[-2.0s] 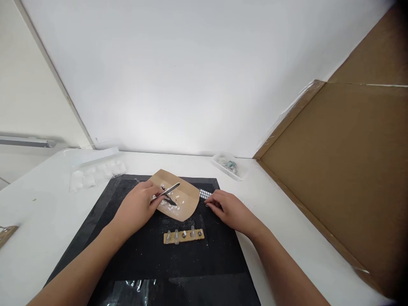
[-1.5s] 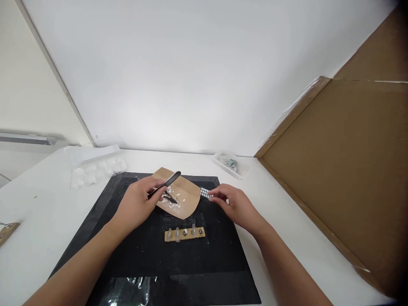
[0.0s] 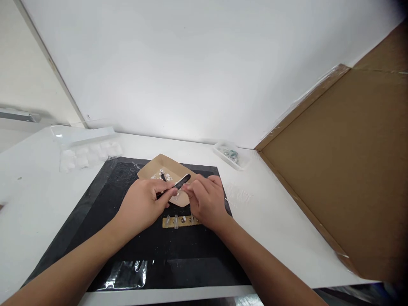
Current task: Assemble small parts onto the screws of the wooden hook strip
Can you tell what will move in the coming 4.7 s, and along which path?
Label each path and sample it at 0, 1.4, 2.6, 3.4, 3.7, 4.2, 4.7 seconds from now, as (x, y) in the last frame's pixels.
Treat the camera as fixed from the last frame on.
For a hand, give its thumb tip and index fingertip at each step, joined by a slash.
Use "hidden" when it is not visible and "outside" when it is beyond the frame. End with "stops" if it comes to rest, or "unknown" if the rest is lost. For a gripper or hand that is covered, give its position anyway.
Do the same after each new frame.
black nail file: (173, 187) (176, 188) (179, 184) (172, 173) (160, 174) stops
clear nail tip: (182, 189) (188, 181) (183, 186) (192, 180) (189, 187) (195, 196) (196, 198)
left hand: (177, 189)/(179, 191) (181, 190)/(180, 195) (177, 189)/(178, 187) (165, 172)/(171, 167) (183, 185)/(185, 187) (193, 195)/(194, 191) (197, 201)/(197, 200)
right hand: (188, 182)/(193, 194) (192, 178)/(198, 189) (190, 180)/(194, 192) (195, 180)/(201, 186) (193, 188)/(202, 193) (195, 197)/(203, 208) (188, 207)/(195, 194)

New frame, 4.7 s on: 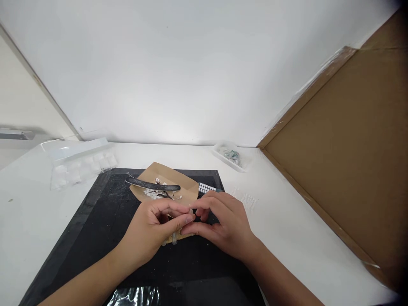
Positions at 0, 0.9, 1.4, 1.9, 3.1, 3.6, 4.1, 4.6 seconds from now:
wooden strip with metal pegs: (180, 235) (187, 231) (190, 229) (188, 231) (187, 231) stops
clear nail tip: (192, 212) (203, 226) (201, 225) (200, 225) stops
left hand: (193, 216)/(193, 214) (179, 220)/(187, 233) (187, 234)/(190, 242) (191, 238)/(190, 242) (191, 237)/(183, 238) (191, 242)/(186, 234) (190, 242)/(184, 232) (186, 239)/(181, 234)
right hand: (184, 223)/(190, 208) (199, 246)/(204, 223) (198, 245)/(202, 223) (197, 243)/(201, 223) (200, 241)/(199, 218) (198, 229)/(200, 229) (197, 230)/(203, 228) (197, 232)/(199, 229)

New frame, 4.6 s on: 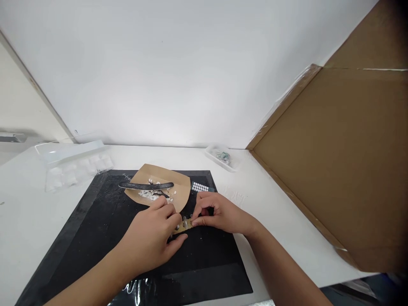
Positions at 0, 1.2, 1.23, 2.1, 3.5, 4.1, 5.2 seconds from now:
left hand: (181, 233)/(176, 229) (176, 224)/(180, 228) (176, 224)/(180, 228) (174, 227)/(179, 231) (180, 213)/(180, 214) (182, 216)/(186, 218) (177, 214)/(186, 213)
right hand: (191, 226)/(193, 223) (195, 212)/(185, 186) (195, 212)/(185, 187) (188, 234)/(175, 209) (184, 216)/(178, 213) (187, 218)/(190, 233) (185, 216)/(188, 229)

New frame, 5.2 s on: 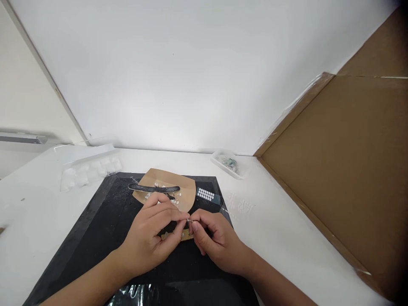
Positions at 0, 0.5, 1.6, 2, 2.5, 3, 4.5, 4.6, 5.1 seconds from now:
small metal peg with clear nail tip: (190, 220) (189, 222) (190, 226) (189, 228) (189, 227) (191, 227) (186, 234) (186, 234) (191, 227)
left hand: (183, 220)/(191, 220) (184, 220)/(190, 219) (184, 229)/(185, 238) (184, 232)/(184, 242) (185, 231)/(186, 239) (188, 230)/(188, 240) (182, 241)/(177, 247) (184, 242)/(178, 247) (189, 230)/(189, 238)
right hand: (190, 223)/(193, 236) (190, 223)/(193, 242) (191, 221)/(198, 246) (190, 223)/(198, 249) (190, 220)/(199, 248) (192, 223)/(199, 245) (188, 227)/(198, 252) (188, 226)/(197, 251) (194, 222)/(195, 243)

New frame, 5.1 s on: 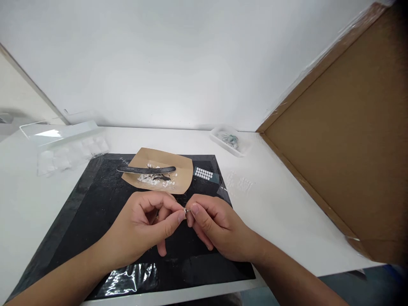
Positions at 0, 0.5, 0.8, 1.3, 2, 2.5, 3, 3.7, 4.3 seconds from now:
small metal peg with clear nail tip: (186, 210) (191, 211) (190, 212) (187, 209) (186, 203) stops
left hand: (184, 213)/(183, 221) (182, 212)/(190, 213) (180, 214)/(190, 216) (175, 211)/(185, 209) (179, 206)/(184, 203) (177, 205)/(190, 198) (178, 206)/(188, 203) (177, 207)/(186, 203) (179, 208)/(187, 207)
right hand: (189, 205)/(191, 226) (193, 212)/(195, 229) (191, 212)/(195, 231) (189, 209)/(187, 221) (186, 210)/(180, 207) (189, 204)/(186, 209) (189, 203)/(189, 212) (188, 202)/(190, 210) (189, 203)/(196, 215)

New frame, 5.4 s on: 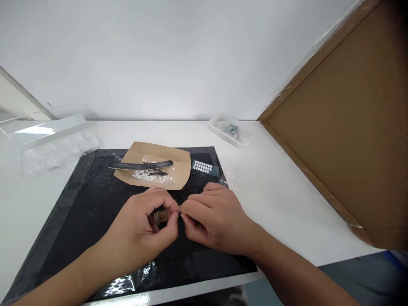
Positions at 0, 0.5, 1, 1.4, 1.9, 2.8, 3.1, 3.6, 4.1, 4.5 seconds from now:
small metal peg with clear nail tip: (179, 212) (178, 215) (177, 220) (178, 215) (183, 207) (187, 216) (189, 224) (186, 227) (187, 233) (189, 237)
left hand: (175, 217)/(175, 224) (174, 222)/(171, 228) (175, 229)/(168, 231) (181, 223)/(170, 228) (184, 210)/(180, 216) (179, 215)/(188, 215) (179, 220)/(185, 224) (176, 221)/(183, 231) (177, 230)/(184, 239) (178, 232)/(182, 243)
right hand: (186, 210)/(193, 221) (185, 215)/(190, 225) (185, 220)/(186, 229) (181, 218)/(181, 224) (186, 208)/(184, 216) (186, 217)/(198, 229) (189, 221)/(200, 235) (189, 226)/(200, 238) (187, 236)/(203, 242) (186, 234)/(205, 245)

